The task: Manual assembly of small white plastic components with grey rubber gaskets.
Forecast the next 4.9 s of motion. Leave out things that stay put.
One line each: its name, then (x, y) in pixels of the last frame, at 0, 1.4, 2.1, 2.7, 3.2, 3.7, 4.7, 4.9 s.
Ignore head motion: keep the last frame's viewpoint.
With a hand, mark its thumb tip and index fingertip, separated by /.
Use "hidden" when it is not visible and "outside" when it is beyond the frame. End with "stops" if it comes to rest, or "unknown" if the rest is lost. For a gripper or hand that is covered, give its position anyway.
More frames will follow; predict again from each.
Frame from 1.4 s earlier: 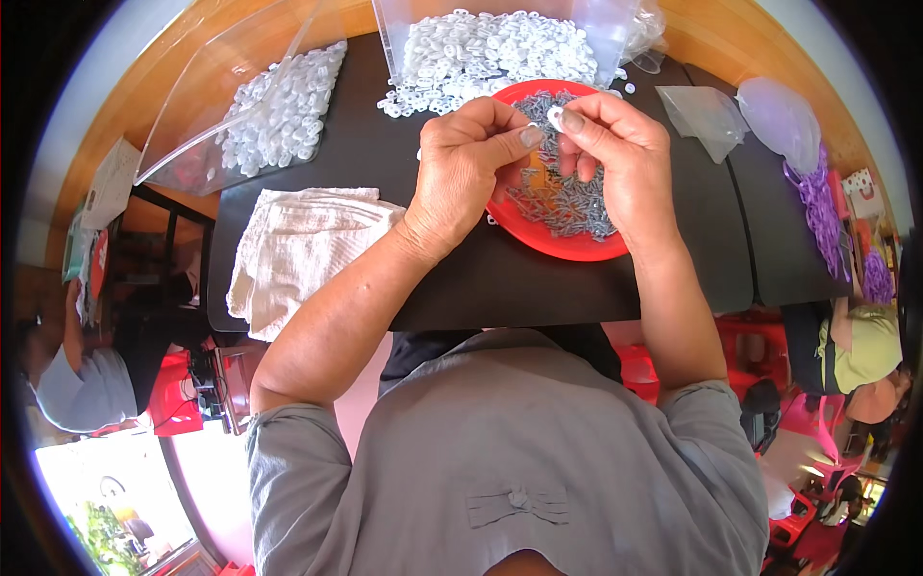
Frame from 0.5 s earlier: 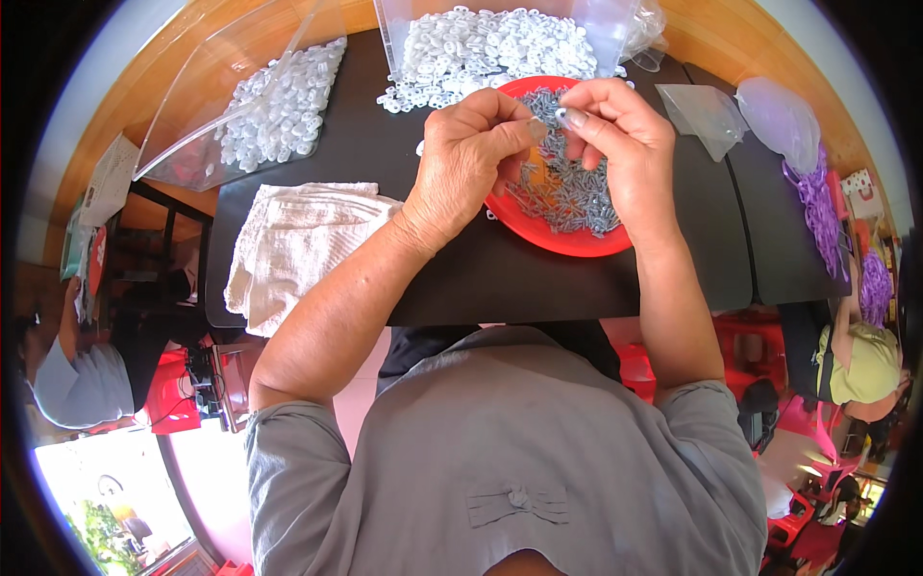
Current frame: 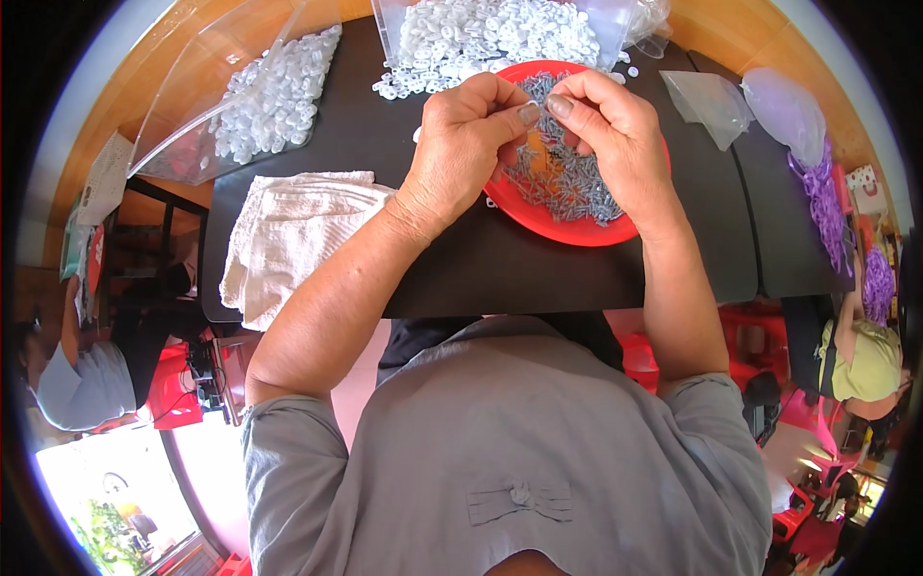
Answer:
white oval plastic cap: hidden hidden (542, 95) (540, 89) (545, 118) (540, 118) hidden hidden
small white plastic base: (535, 105) (522, 106) (528, 99) (534, 93) (543, 123) (538, 122) hidden hidden
left hand: (530, 112)/(526, 118) (519, 105)/(518, 116) (520, 105)/(515, 117) (533, 97)/(526, 107) (558, 144)/(560, 105) (551, 139)/(548, 109) (249, 20)/(241, 8) (259, 24)/(245, 8)
right hand: (556, 100)/(551, 104) (537, 112)/(536, 109) (556, 101)/(548, 84) (556, 97)/(539, 97) (567, 107)/(554, 129) (561, 107)/(552, 133) (561, 132)/(569, 119) (571, 146)/(579, 139)

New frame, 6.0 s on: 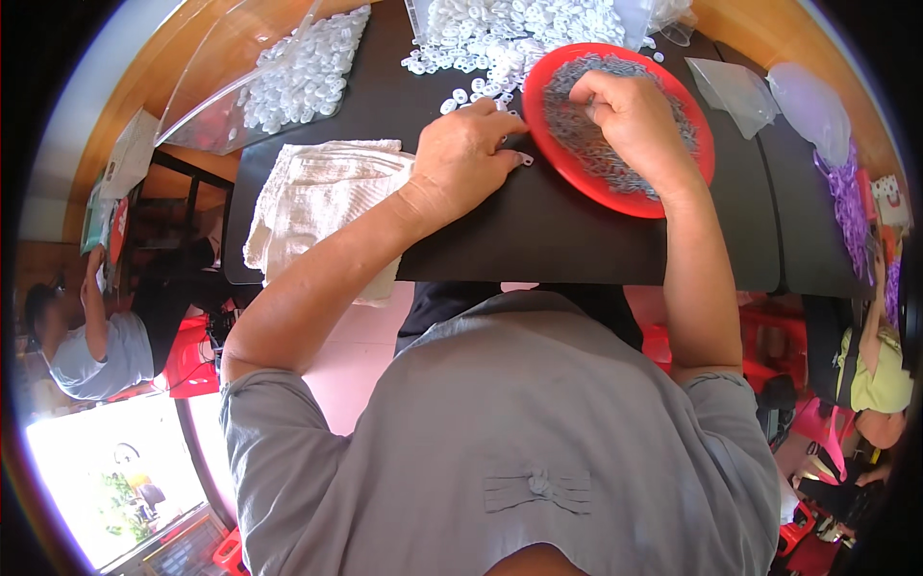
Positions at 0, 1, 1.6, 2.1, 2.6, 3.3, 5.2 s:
small white plastic base: (526, 160) hidden hidden hidden hidden (590, 100) (586, 73)
small grey rubber gasket: hidden hidden (576, 100) (613, 76) (607, 92) hidden (593, 73)
left hand: (514, 157)/(519, 130) (523, 178)/(517, 170) (540, 178)/(539, 166) (604, 91)/(600, 86) (598, 105)/(594, 106) (583, 94)/(584, 101) (576, 74)/(580, 86)
right hand: (599, 105)/(586, 97) (585, 112)/(569, 99) (589, 106)/(568, 88) (626, 78)/(603, 57) (619, 94)/(600, 63) (609, 94)/(595, 84) (606, 71)/(604, 68)

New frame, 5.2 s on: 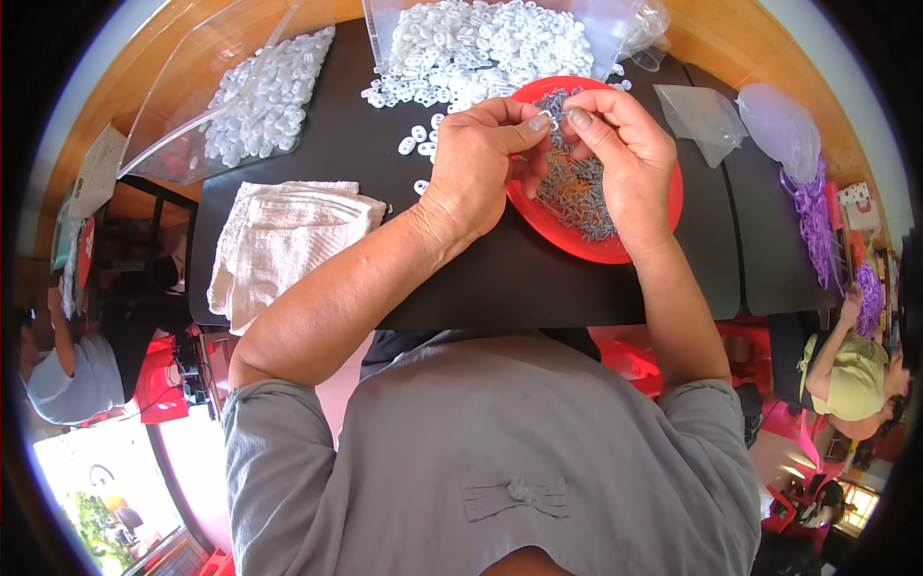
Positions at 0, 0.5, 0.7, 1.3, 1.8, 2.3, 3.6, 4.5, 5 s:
small white plastic base: (552, 122) (551, 127) (547, 130) (556, 125) (547, 105) (393, 6) hidden hidden (534, 102)
left hand: (541, 116)/(545, 127) (546, 123)/(544, 135) (541, 127)/(544, 137) (552, 121)/(545, 133) (543, 107)/(539, 119) (392, 3)/(393, 24) (473, 70)/(491, 71) (483, 81)/(498, 83) (527, 103)/(533, 112)
right hand: (573, 113)/(571, 109) (565, 125)/(564, 122) (557, 129)/(555, 128) (568, 121)/(562, 119) (567, 112)/(557, 112) (430, 127)/(430, 125) (495, 121)/(479, 104) (494, 142)/(504, 135) (571, 95)/(560, 108)

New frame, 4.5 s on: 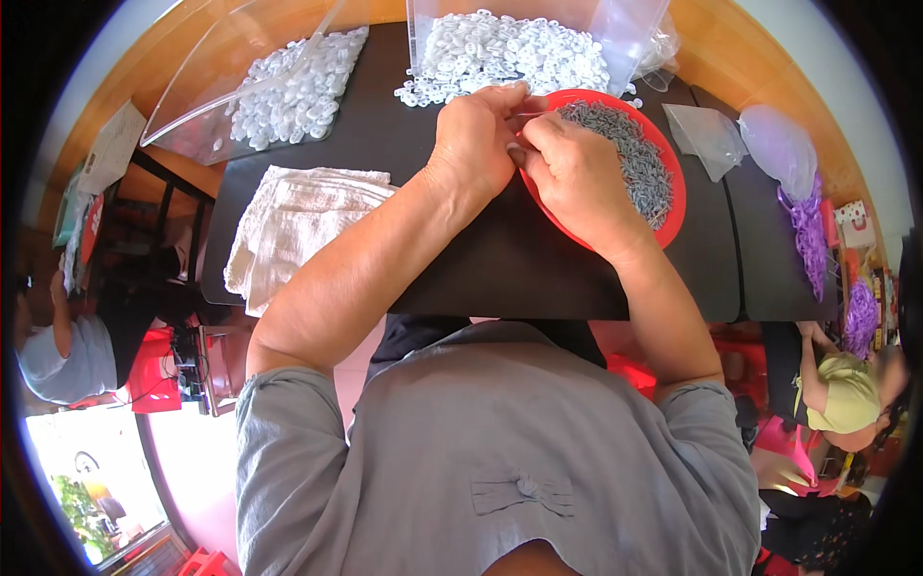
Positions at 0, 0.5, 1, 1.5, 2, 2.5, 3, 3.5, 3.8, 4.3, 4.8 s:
small white plastic base: hidden (560, 111) (568, 113) (586, 138) (583, 140) (581, 147) (572, 141) hidden hidden hidden hidden
white oval plastic cap: hidden (585, 108) (573, 110) (588, 134) (585, 136) (583, 144) (574, 140) hidden hidden hidden hidden
left hand: (513, 89)/(526, 92) (553, 112)/(558, 121) (555, 111)/(557, 123) (595, 149)/(590, 125) (594, 158)/(587, 128) (600, 169)/(582, 138) (597, 159)/(585, 138) outside (445, 52)/(439, 42) (494, 161)/(485, 148) (510, 143)/(497, 138)
right hand: (522, 144)/(531, 139) (594, 107)/(582, 118) (585, 112)/(575, 121) (605, 126)/(599, 144) (599, 125)/(590, 146) (594, 136)/(578, 150) (598, 133)/(574, 143) (574, 164)/(582, 160) (588, 165)/(589, 161) (593, 164)/(593, 163) (581, 146)/(588, 148)

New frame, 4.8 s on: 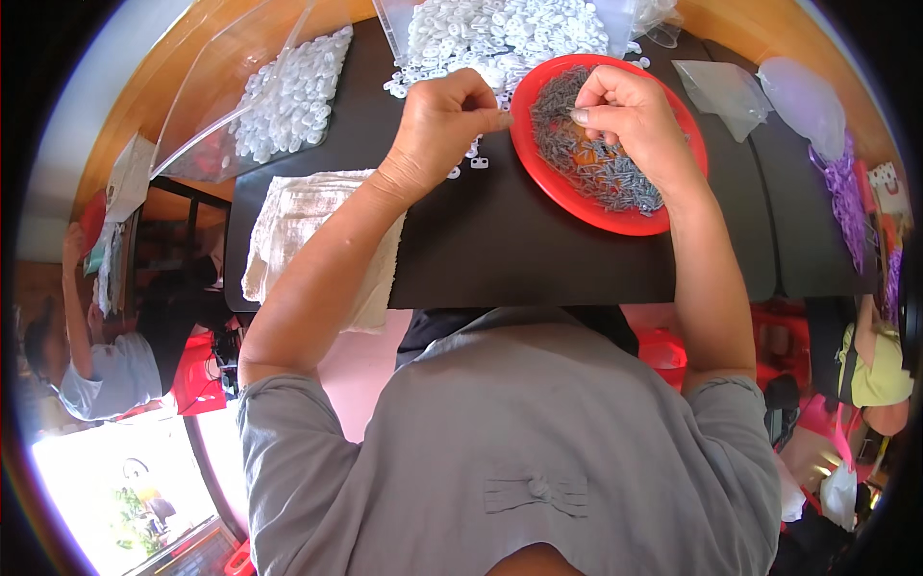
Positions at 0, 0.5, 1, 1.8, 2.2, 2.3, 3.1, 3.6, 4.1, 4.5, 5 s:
small white plastic base: hidden (580, 96) (572, 93) (559, 89) (562, 90) (563, 90) (566, 92) stops
small grey rubber gasket: (573, 112) (585, 96) (575, 95) (582, 84) (582, 90) (580, 90) (576, 90) stops
left hand: (504, 121)/(489, 118) (571, 91)/(567, 88) (563, 95)/(560, 84) (551, 86)/(556, 98) (555, 89)/(558, 103) (558, 91)/(559, 103) (562, 93)/(561, 103) stops
right hand: (580, 115)/(588, 116) (598, 93)/(582, 90) (585, 96)/(581, 106) (595, 86)/(582, 75) (597, 93)/(579, 84) (597, 93)/(579, 84) (593, 93)/(582, 85) (590, 92)/(581, 82) (589, 99)/(579, 90) (590, 100)/(576, 83) (592, 99)/(576, 80)

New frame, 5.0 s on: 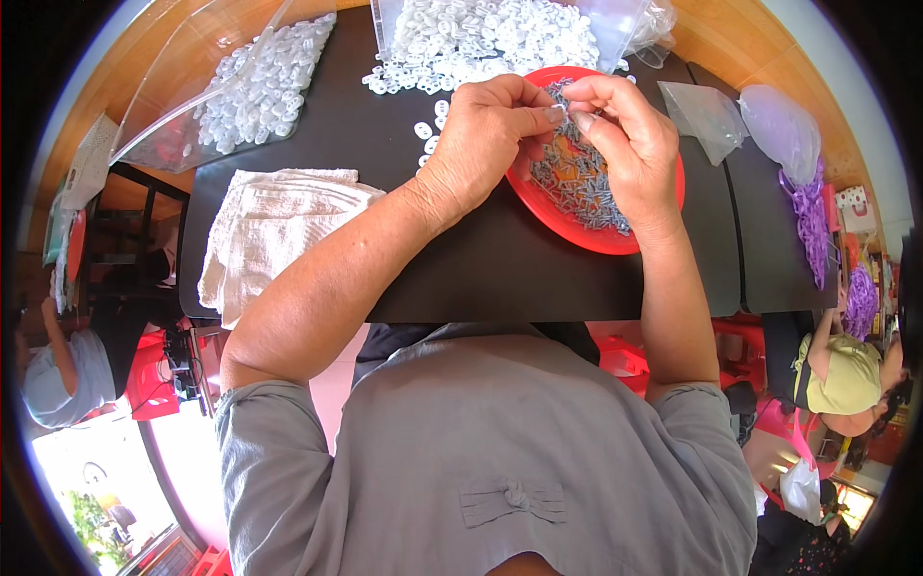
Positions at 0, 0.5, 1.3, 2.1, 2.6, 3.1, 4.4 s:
right hand: (585, 115)/(573, 94) (588, 112)/(581, 98) (579, 120)/(577, 112) (573, 108)/(569, 100) (568, 109)/(567, 108) (571, 103)/(566, 99) (569, 120)/(564, 109)

